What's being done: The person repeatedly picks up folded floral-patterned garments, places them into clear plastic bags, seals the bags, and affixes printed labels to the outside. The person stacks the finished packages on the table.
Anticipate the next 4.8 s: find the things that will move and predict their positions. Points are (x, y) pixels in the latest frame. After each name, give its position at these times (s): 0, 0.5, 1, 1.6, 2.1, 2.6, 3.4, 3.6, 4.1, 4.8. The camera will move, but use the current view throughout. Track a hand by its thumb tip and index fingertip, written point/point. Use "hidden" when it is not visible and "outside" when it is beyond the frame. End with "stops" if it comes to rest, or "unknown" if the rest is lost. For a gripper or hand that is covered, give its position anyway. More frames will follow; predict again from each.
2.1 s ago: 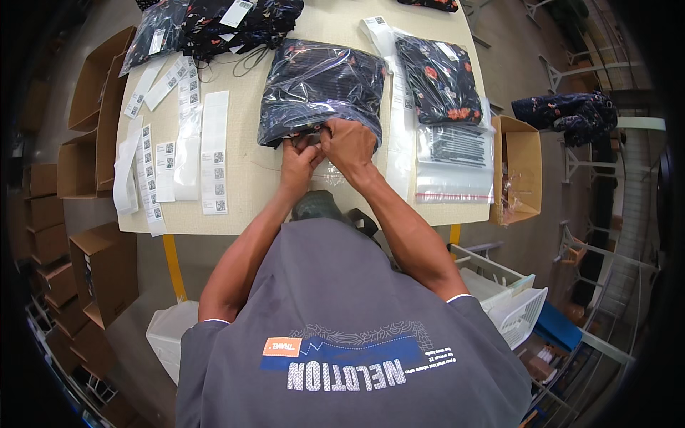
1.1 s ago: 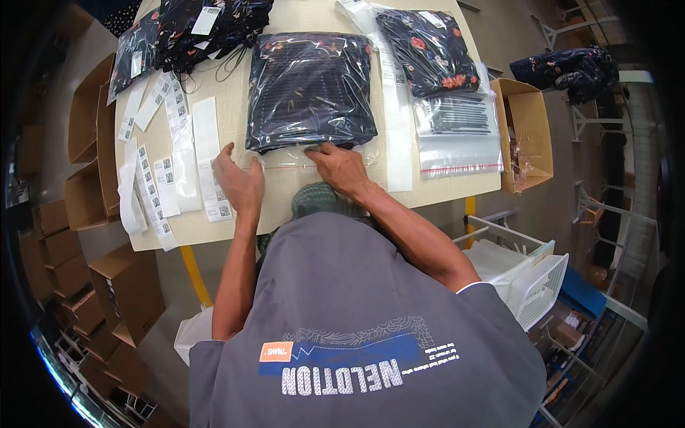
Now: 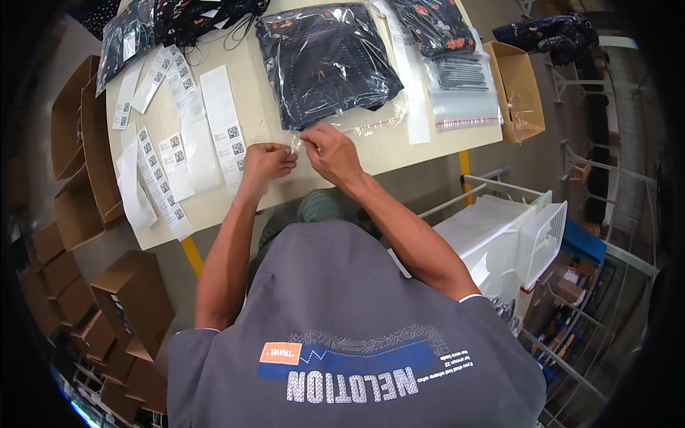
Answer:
floral garment in clear plastic bag: (327, 66) (326, 67) (326, 67) (325, 68) (317, 72) (286, 75) (270, 83) (271, 88) (305, 75) (326, 78)
thin clear and red adhesive liner: (351, 131) (354, 130) (355, 131) (351, 132) (465, 115) (524, 111) (517, 123) hidden hidden hidden
left hand: (286, 149)/(289, 152) (287, 145)/(295, 151) (283, 147)/(290, 153) (283, 149)/(287, 157) (270, 156)/(274, 161) (244, 157)/(248, 164) (235, 166)/(240, 171) (237, 174)/(242, 179) (262, 154)/(262, 158) (263, 156)/(260, 154)
right hand: (308, 143)/(307, 141) (299, 152)/(297, 149) (296, 154)/(296, 148) (293, 157)/(292, 152) (494, 95)/(485, 95) (548, 82)/(549, 83) (533, 112)/(530, 108) (557, 119)/(557, 121) (393, 122)/(398, 120) (402, 120)/(405, 120)

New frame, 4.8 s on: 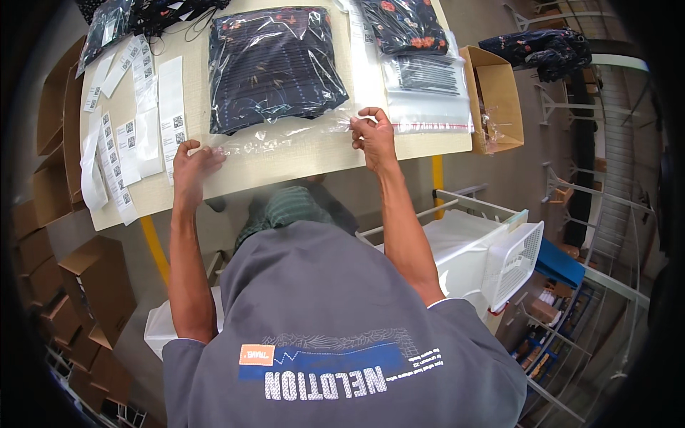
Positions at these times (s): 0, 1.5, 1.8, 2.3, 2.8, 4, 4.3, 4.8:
floral garment in clear plastic bag: (274, 70) (278, 71) (279, 74) (272, 65) (280, 57) (295, 72) (276, 102) (280, 100)
left hand: (206, 146)/(204, 144) (202, 130)/(205, 130) (210, 125)/(210, 125) (218, 121)/(218, 122) (221, 109)/(219, 106) (233, 100)/(241, 105) (178, 61)/(189, 57) (277, 93)/(262, 61)
right hand: (353, 118)/(357, 118) (354, 104)/(348, 110) (353, 105)/(351, 111) (353, 101)/(360, 108) (357, 76)/(363, 79) (408, 95)/(403, 99) (378, 28)/(364, 39) (277, 112)/(287, 76)

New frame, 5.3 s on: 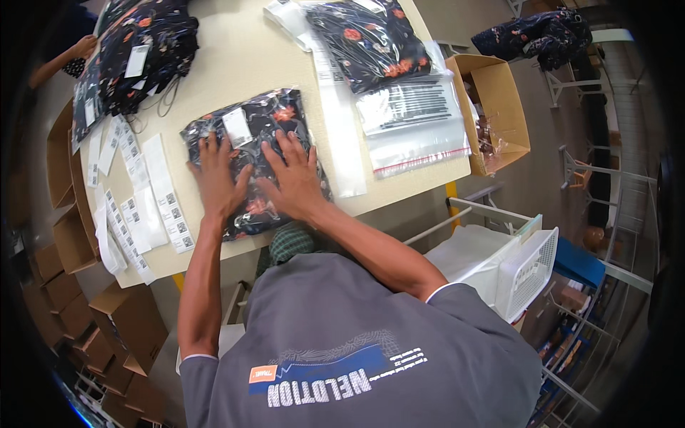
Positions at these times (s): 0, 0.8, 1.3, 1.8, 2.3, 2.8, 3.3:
long white strip of QR labels: (332, 88) (338, 107) (334, 114) (334, 118) (337, 118) (338, 130) (334, 128)
small white QR label: hidden (336, 100) (331, 107) (330, 111) (334, 110) (338, 119) (332, 187)
left hand: (247, 164)/(227, 135) (328, 103)/(322, 103) (325, 95)/(331, 99) (330, 92)/(330, 99) (335, 92)/(336, 99) (335, 100)/(336, 109) (323, 97)/(323, 125)
right hand: (267, 177)/(272, 142) (351, 171)/(352, 161) (346, 105)/(346, 91) (347, 108)/(348, 102) (349, 109)/(352, 102) (348, 119)/(353, 119) (353, 189)/(352, 172)

